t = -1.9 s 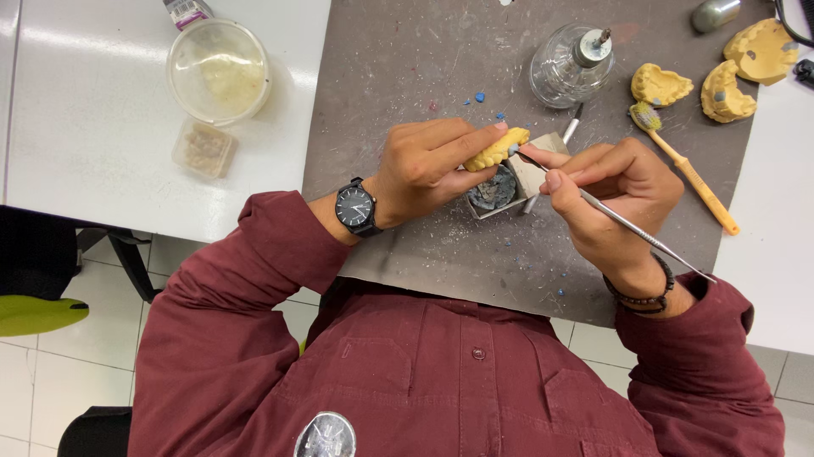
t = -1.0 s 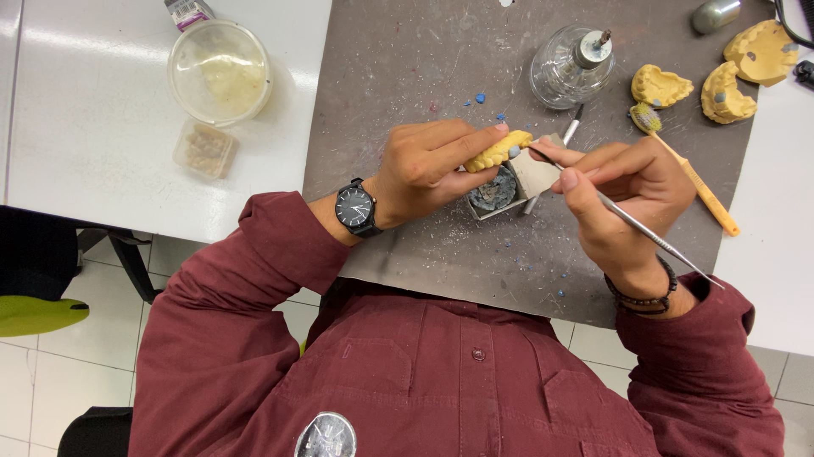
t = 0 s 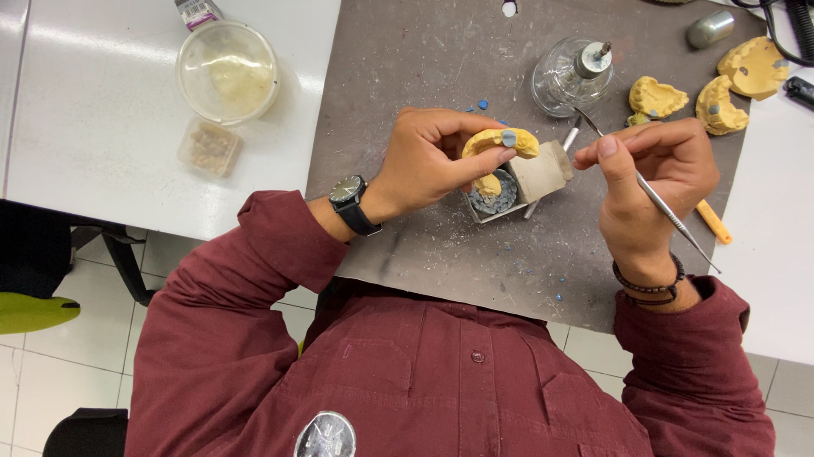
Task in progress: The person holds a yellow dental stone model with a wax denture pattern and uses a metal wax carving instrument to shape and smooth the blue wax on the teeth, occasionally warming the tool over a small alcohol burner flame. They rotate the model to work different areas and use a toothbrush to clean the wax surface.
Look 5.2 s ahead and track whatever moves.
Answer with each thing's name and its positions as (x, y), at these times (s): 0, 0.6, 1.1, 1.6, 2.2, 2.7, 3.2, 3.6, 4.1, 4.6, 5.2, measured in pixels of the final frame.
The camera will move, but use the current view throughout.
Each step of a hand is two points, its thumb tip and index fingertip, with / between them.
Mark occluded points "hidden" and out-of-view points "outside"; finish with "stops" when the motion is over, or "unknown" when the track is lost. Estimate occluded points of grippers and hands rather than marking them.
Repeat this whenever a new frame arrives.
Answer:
metal wax carving instrument: (649, 189) (618, 223) (613, 223) (616, 227) (612, 226) (616, 228) (614, 227) (616, 229) (665, 196) (604, 196) (605, 197)
left hand: (504, 156)/(507, 137) (487, 163)/(508, 130) (492, 174)/(512, 137) (493, 175)/(511, 136) (494, 175)/(512, 137) (494, 177)/(511, 139) (493, 176)/(514, 137) (495, 174)/(513, 136) (505, 170)/(507, 135) (505, 166)/(511, 152) (508, 169)/(515, 152)
right hand: (610, 139)/(632, 143) (565, 187)/(587, 195) (560, 183)/(583, 193) (558, 185)/(579, 198) (555, 185)/(579, 197) (559, 186)/(580, 199) (559, 182)/(583, 199) (556, 185)/(578, 197) (660, 151)/(647, 149) (540, 174)/(562, 152) (543, 174)/(569, 153)

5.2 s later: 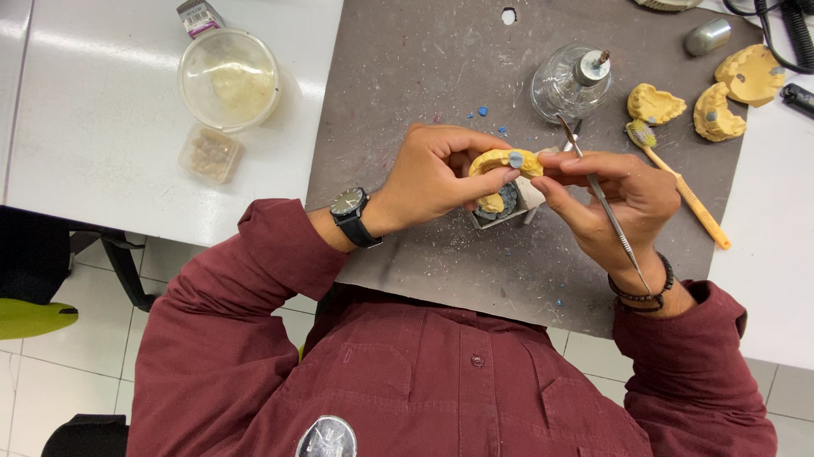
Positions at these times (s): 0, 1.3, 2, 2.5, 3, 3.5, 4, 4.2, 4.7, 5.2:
yellow dental model with blue wax tooth: (504, 164) (499, 159) (503, 172) (500, 170) (481, 128) (483, 130) (497, 153) (500, 158) (500, 167) (502, 168)
metal wax carving instrument: (604, 203) (660, 151) (646, 127) (643, 129) (593, 212) (574, 216) (619, 220) (621, 217) (611, 236) (610, 241)
left hand: (508, 175)/(515, 158) (499, 173)/(507, 135) (496, 189)/(511, 151) (497, 188)/(507, 148) (486, 140)/(480, 106) (489, 142)/(484, 107) (508, 163)/(503, 145) (508, 169)/(501, 152) (496, 185)/(503, 145) (494, 188)/(508, 149)
right hand: (542, 180)/(568, 159) (650, 106)/(645, 109) (628, 97)/(647, 102) (627, 101)/(646, 105) (531, 198)/(547, 201) (523, 192)/(544, 198) (565, 189)/(583, 185) (567, 183)/(592, 185) (555, 200)/(579, 205) (552, 200)/(575, 206)

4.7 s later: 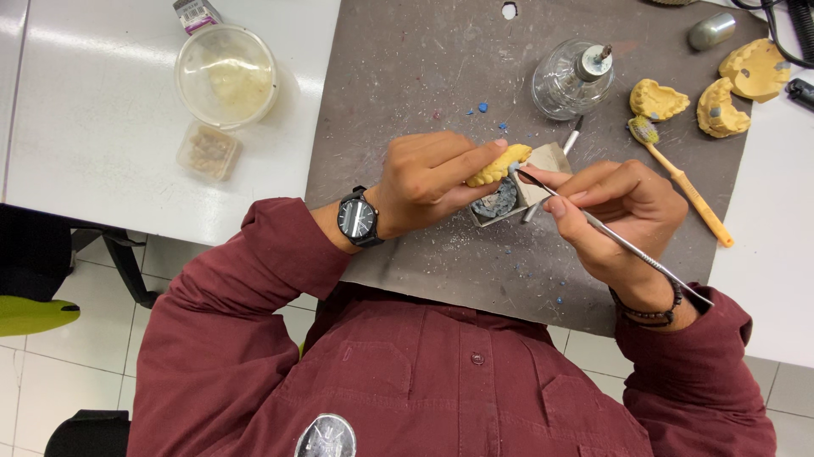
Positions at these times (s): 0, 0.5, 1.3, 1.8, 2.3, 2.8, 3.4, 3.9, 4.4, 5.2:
right hand: (556, 198)/(580, 203) (553, 198)/(576, 204) (549, 200)/(571, 208) stops

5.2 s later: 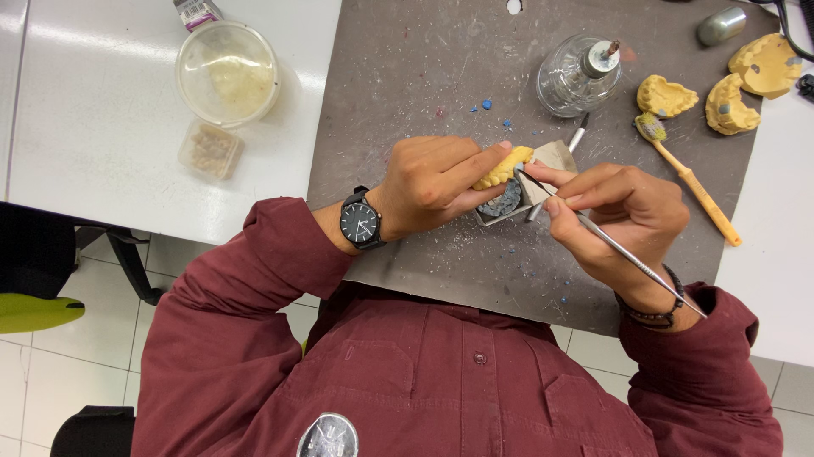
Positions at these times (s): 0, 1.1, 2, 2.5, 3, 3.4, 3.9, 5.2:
metal wax carving instrument: (612, 242) (615, 243) (618, 244) (614, 246) (621, 251) (655, 217) (647, 215) (601, 211)
left hand: (499, 185)/(509, 146) (500, 184)/(510, 144) (500, 186)/(510, 147) (500, 185)/(510, 145) (502, 185)/(510, 147) (510, 184)/(512, 148) (515, 177)/(514, 154) (514, 184)/(517, 164)
right hand: (553, 195)/(574, 206) (558, 195)/(579, 204) (557, 198)/(578, 206) (550, 198)/(571, 210) (566, 196)/(588, 205) (634, 167)/(667, 161) (618, 160)/(650, 163) (539, 184)/(559, 163)

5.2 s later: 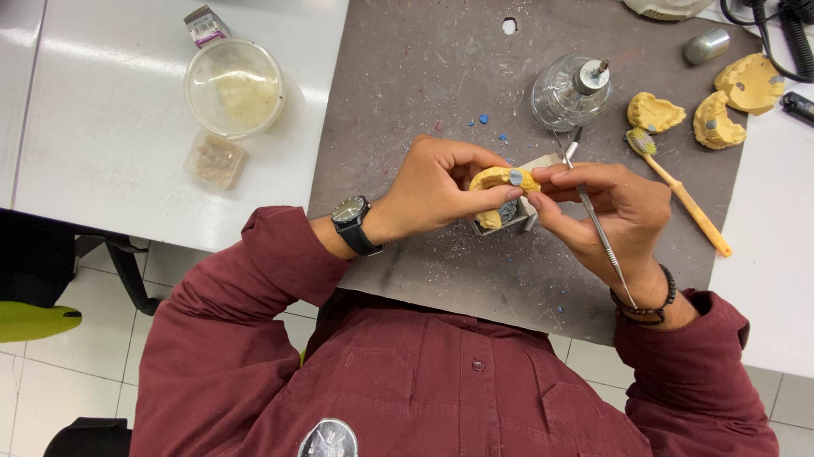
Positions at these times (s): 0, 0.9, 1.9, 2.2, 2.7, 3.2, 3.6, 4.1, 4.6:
metal wax carving instrument: (595, 221) (591, 221) (603, 228) (653, 199) (643, 154) (636, 147) stops
left hand: (511, 194)/(513, 176) (507, 193)/(514, 173) (502, 195)/(511, 172) (507, 197)/(512, 172) (498, 195)/(506, 163) (497, 193)/(499, 164) (494, 193)/(497, 167) (492, 189)/(498, 169) (496, 198)/(497, 169)
right hand: (535, 195)/(554, 175) (533, 196)/(552, 173) (551, 198)/(570, 178) (652, 148)/(631, 149) (632, 128)/(634, 120) (623, 127)/(641, 127) (615, 125)/(633, 126) (619, 126)/(635, 122) (624, 119)/(637, 114)

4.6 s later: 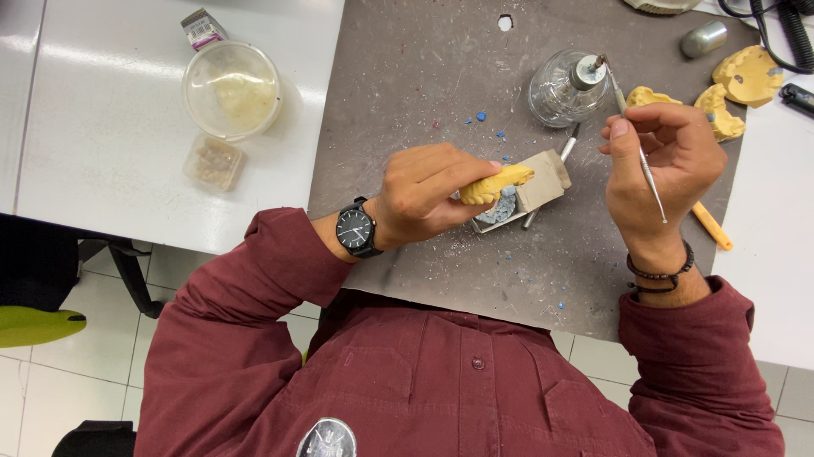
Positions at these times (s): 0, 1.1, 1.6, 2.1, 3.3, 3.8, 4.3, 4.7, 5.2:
yellow dental model with blue wax tooth: (496, 184) (485, 153) (489, 168) (498, 181) stops
metal wax carving instrument: (635, 141) (577, 218) (626, 216) (626, 234) (622, 244) (624, 245) (627, 249) (626, 247) (621, 245)
left hand: (496, 194)/(496, 165) (489, 164)/(481, 131) (490, 184)/(488, 147) (491, 197)/(502, 162) stops
right hand: (623, 113)/(636, 108) (523, 203)/(549, 208) (580, 194)/(597, 190) (568, 205)/(592, 210) (559, 204)/(585, 223) stops

